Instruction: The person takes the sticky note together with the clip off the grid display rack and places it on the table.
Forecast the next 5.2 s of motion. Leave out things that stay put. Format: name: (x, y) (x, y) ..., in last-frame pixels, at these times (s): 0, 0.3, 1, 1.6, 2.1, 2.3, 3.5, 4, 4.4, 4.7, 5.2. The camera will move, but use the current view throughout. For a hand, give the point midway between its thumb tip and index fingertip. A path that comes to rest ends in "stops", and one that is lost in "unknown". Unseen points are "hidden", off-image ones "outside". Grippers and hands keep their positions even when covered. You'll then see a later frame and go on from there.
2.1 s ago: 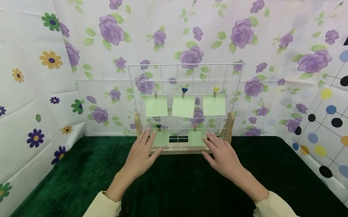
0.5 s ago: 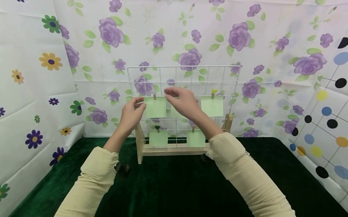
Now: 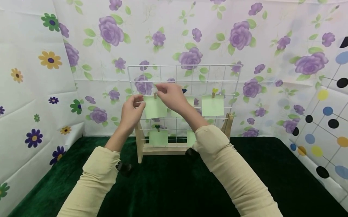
light green sticky note: (156, 107) (156, 108) (157, 107) (156, 107) (156, 107) (155, 107) (150, 118) (147, 128) (144, 139) (141, 145) (134, 154)
wooden clip with white heart: (155, 94) (155, 94) (153, 92) (152, 93) (154, 93) (154, 93) (155, 99) (161, 111) (174, 116) (181, 131) (196, 149)
left hand: (143, 99) (144, 99) (148, 95) (146, 97) (146, 97) (146, 97) (141, 108) (139, 117) (137, 127) (134, 132) (130, 142)
right hand: (155, 89) (153, 88) (155, 92) (150, 90) (151, 91) (152, 90) (153, 98) (158, 109) (172, 115) (178, 129) (193, 145)

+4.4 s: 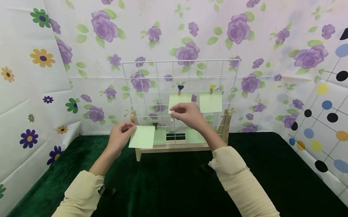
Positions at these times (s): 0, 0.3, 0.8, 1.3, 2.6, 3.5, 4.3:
light green sticky note: (142, 137) (139, 144) (134, 154) (130, 163) (118, 170) (119, 172) (116, 173)
wooden clip with white heart: (171, 114) (179, 129) (195, 146) (217, 153) (238, 160) stops
left hand: (135, 125) (132, 131) (127, 141) (123, 150) (111, 157) (111, 160) (107, 155)
right hand: (169, 112) (175, 127) (191, 143) (212, 148) (232, 156) (233, 156) (232, 148)

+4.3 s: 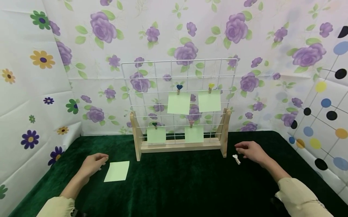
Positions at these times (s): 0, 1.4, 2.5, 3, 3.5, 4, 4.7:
left hand: (107, 155) (139, 127) (163, 103) (164, 100) (167, 98) stops
right hand: (232, 147) (212, 117) (187, 94) (182, 88) (178, 86) (176, 86) (173, 86)

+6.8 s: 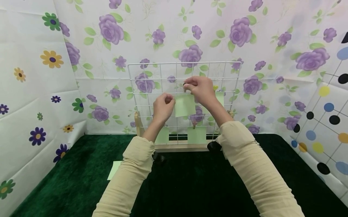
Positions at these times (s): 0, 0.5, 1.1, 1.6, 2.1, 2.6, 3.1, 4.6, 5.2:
light green sticky note: (185, 105) (180, 111) (177, 122) (173, 136) (163, 148) (157, 156) (149, 163) (144, 167) (148, 171)
wooden clip with blue heart: (184, 87) (189, 96) (196, 108) (203, 124) (209, 141) (220, 148) (233, 152) (244, 159) (244, 160)
left hand: (172, 100) (168, 104) (165, 115) (162, 128) (153, 139) (146, 148) (139, 155) (134, 160) (132, 159)
right hand: (182, 86) (185, 95) (192, 108) (199, 121) (205, 137) (215, 143) (228, 147) (238, 156) (240, 154)

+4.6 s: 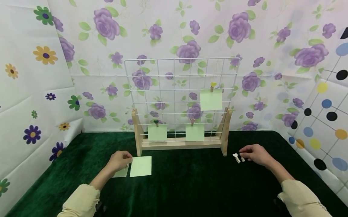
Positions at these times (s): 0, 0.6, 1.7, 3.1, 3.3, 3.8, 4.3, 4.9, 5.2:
left hand: (131, 158) (130, 157) (135, 139) (185, 105) (189, 103) (195, 98) (198, 98) stops
right hand: (236, 153) (238, 151) (236, 131) (219, 89) (217, 87) (211, 84) (209, 83) stops

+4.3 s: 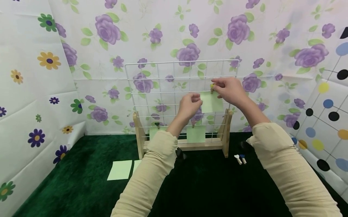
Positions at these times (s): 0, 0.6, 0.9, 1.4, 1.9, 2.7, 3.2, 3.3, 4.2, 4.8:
light green sticky note: (212, 102) (212, 102) (212, 101) (212, 102) (212, 102) (207, 110) (197, 122) (195, 123) (183, 141) (172, 153)
wooden clip with yellow heart: (213, 88) (212, 89) (211, 89) (211, 88) (212, 88) (218, 88) (220, 99) (219, 102) (228, 123) (238, 139)
left hand: (199, 99) (200, 100) (199, 99) (199, 100) (198, 100) (195, 108) (185, 118) (182, 120) (172, 137) (162, 148)
right hand: (209, 85) (207, 87) (207, 87) (207, 88) (208, 86) (212, 87) (215, 99) (215, 101) (223, 121) (232, 135)

